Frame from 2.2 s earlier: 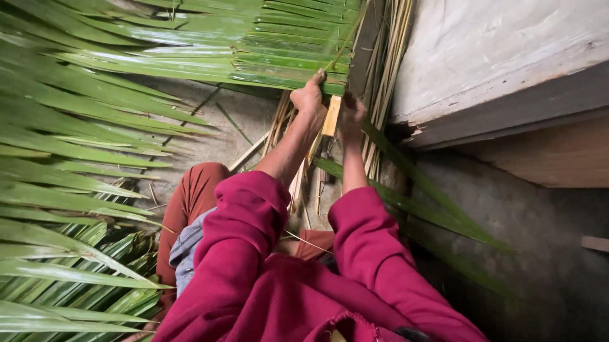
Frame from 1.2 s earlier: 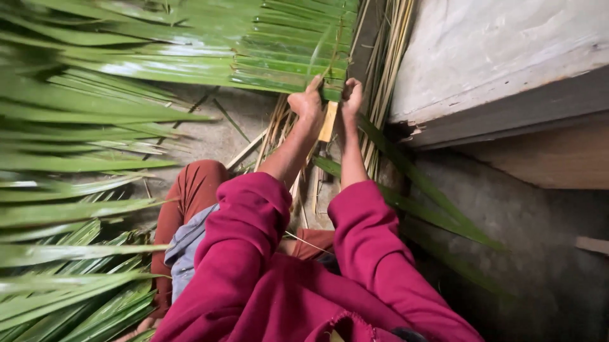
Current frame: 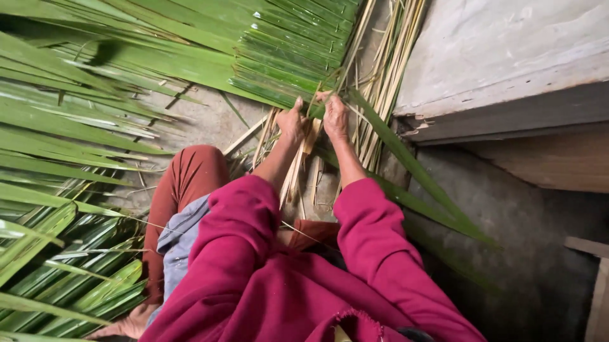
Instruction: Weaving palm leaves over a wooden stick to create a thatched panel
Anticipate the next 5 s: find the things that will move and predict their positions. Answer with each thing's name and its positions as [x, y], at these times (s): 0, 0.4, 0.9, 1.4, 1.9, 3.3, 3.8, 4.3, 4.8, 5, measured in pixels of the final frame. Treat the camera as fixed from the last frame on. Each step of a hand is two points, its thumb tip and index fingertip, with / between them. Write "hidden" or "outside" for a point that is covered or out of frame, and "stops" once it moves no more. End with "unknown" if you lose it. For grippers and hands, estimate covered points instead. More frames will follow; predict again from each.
thin green stitching strip: [325, 91] [320, 98] [315, 90] [314, 88] [344, 81] [330, 68] [332, 62] [325, 59] [326, 51] [324, 52]
left hand: [299, 99]/[296, 108] [295, 112]/[300, 83] [307, 104]/[307, 79] [309, 116]/[305, 83] [303, 109]/[307, 81] [313, 102]/[312, 72] [312, 108]/[311, 71] [311, 109]/[310, 72] [315, 96]/[313, 72] [316, 98]/[313, 71]
right hand: [325, 95]/[318, 99] [320, 95]/[313, 100] [315, 108]/[308, 111] [314, 112]/[307, 120] [371, 39]/[366, 31] [315, 93]/[313, 94] [313, 107]/[316, 88] [313, 112]/[314, 116] [318, 94]/[309, 103] [313, 100]/[311, 96]

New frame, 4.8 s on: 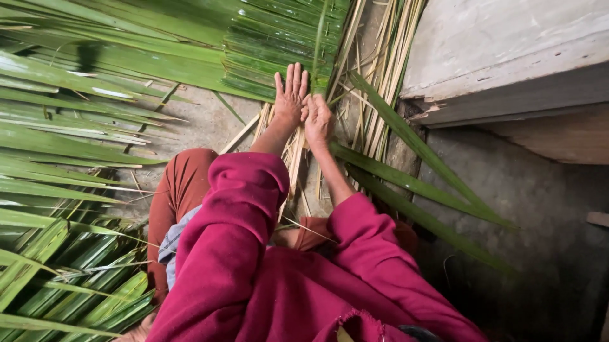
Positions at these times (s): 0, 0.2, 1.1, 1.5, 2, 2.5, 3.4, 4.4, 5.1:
thin green stitching strip: [318, 52] [316, 53] [315, 75] [302, 58] [295, 64] [296, 70] [305, 77] [379, 144] [379, 144]
long green palm leaves (stacked pair): [409, 182] [409, 182] [409, 182] [409, 182] [409, 182] [409, 182] [409, 182] [409, 182] [414, 210]
left hand: [310, 97]/[306, 72] [311, 99]/[306, 72] [304, 105]/[310, 74] [303, 102]/[313, 73] [299, 105]/[313, 76] [294, 102]/[312, 74] [292, 108]/[310, 72] [301, 152]/[306, 132] [325, 184]/[330, 175]
right hand: [312, 97]/[303, 107] [307, 104]/[305, 99] [317, 96]/[308, 105] [304, 107]/[298, 118] [298, 119]/[295, 128] [300, 126]/[295, 137] [300, 134]/[295, 144] [368, 179]/[370, 159] [382, 192]/[381, 182]

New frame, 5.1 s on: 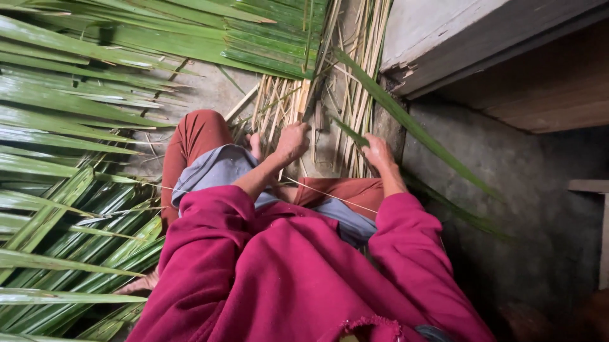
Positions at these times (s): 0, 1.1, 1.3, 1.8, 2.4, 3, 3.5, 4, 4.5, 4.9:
long green palm leaves (stacked pair): [395, 166] [358, 128] [358, 131] [360, 128] [371, 122] [368, 128] [360, 133] [325, 95] stops
left hand: [303, 139]/[309, 130] [324, 94]/[316, 94] [327, 92]/[320, 92] [334, 98]/[330, 99] [329, 93]/[328, 95] [321, 99]/[319, 99] [295, 100]/[285, 106] [258, 78]/[250, 86] [255, 74]/[248, 84] [255, 72]/[248, 83]
right hand: [363, 149]/[362, 139] [357, 103]/[361, 87] [334, 120]/[341, 94] [340, 113]/[349, 93] [352, 100]/[357, 73] [344, 107]/[343, 85] [325, 113]/[321, 95] [322, 92]/[322, 76] [314, 90]/[324, 82] [302, 88]/[316, 93]

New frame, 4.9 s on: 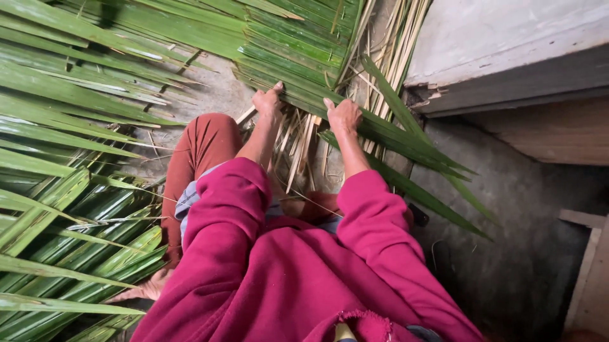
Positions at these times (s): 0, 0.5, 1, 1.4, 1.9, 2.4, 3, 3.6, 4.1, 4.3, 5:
thatched palm leaf panel on wooden stick: [270, 34] [270, 34] [270, 34] [270, 34] [270, 34] [270, 34] [268, 25] [270, 26] [274, 21] [281, 13] [280, 28]
long green palm leaves (stacked pair): [347, 116] [348, 115] [351, 117] [349, 116] [352, 115] [352, 115] [343, 106] [318, 89] [312, 77] [281, 57] [242, 78]
left hand: [277, 82]/[269, 92] [280, 81]/[272, 91] [302, 106]/[285, 103] [312, 124]/[308, 119] [313, 120]/[308, 119] [317, 111]/[312, 116] [310, 82]/[316, 106] [315, 83]/[322, 99] [327, 68]/[320, 85] [320, 60]/[305, 71] [291, 71]/[278, 86]
right hand: [326, 104]/[339, 110] [317, 95]/[334, 105] [317, 95]/[336, 102] [315, 94]/[333, 101] [315, 92]/[335, 99] [316, 94]/[334, 98] [320, 88]/[340, 92] [325, 82]/[337, 83] [339, 68]/[344, 70] [349, 73]/[349, 75] [339, 83]/[341, 81]

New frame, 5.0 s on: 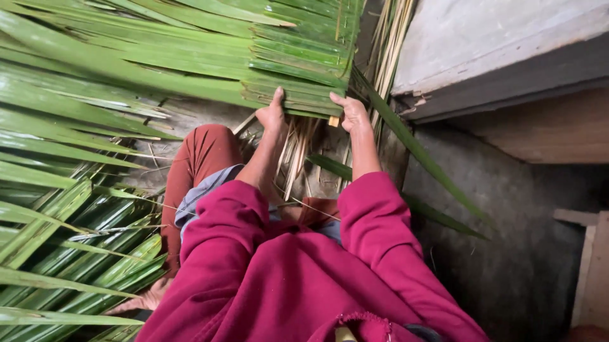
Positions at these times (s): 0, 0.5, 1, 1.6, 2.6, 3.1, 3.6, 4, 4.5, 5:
thatched palm leaf panel on wooden stick: [274, 42] [275, 42] [273, 44] [272, 34] [260, 46] [256, 49] [256, 44] [255, 37] [257, 13] [259, 14]
thin green stitching strip: [353, 40] [353, 40] [353, 40] [353, 40] [353, 40] [353, 40] [353, 40] [353, 40] outside outside
long green palm leaves (stacked pair): [238, 90] [251, 108] [245, 98] [246, 55] [230, 78] [228, 80] [229, 74] [229, 72] [227, 66] [228, 67]
left hand: [286, 83]/[274, 98] [277, 100]/[272, 117] [280, 90]/[276, 107] [296, 71]/[290, 74] [275, 85]/[272, 103] [298, 84]/[287, 96] [312, 82]/[297, 95] stops
right hand: [332, 94]/[334, 92] [347, 97]/[344, 93] [349, 92]/[352, 91] [351, 77]/[337, 82] [321, 88]/[326, 85] [317, 89]/[321, 84] [316, 87]/[319, 83] [326, 78]/[343, 73] [325, 27]/[327, 18] [346, 4]/[349, 5]

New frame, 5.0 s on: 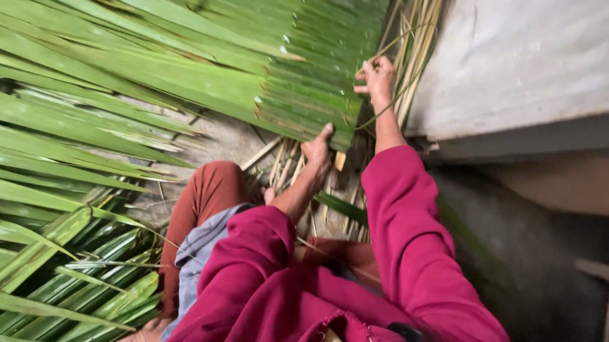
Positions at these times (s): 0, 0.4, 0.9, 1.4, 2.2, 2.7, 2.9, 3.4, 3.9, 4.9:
thatched palm leaf panel on wooden stick: [290, 72] [292, 87] [295, 87] [294, 88] [302, 85] stops
thin green stitching strip: [395, 52] [399, 114] [395, 132] [382, 134] [387, 113] [373, 114] [371, 126] [386, 126] [380, 127] [382, 137]
long green palm leaves (stacked pair): [257, 112] [263, 118] [266, 117] [264, 119] [270, 118] stops
left hand: [332, 126]/[318, 136] [336, 125]/[323, 135] [342, 123]/[329, 135] [338, 123]/[326, 135] [351, 118]/[334, 132] [351, 114]/[334, 128] [350, 114]/[332, 128] [348, 114]/[332, 127] [347, 114]/[331, 127] [352, 118]/[335, 130]
right hand: [368, 62]/[370, 62] [356, 115]/[358, 114] [356, 116]/[359, 117] [349, 120]/[354, 120] [368, 130]/[373, 121] [360, 138]/[363, 125] [348, 156]/[350, 146] [371, 139]/[372, 137] [358, 136]/[359, 131] [368, 130]/[366, 132]

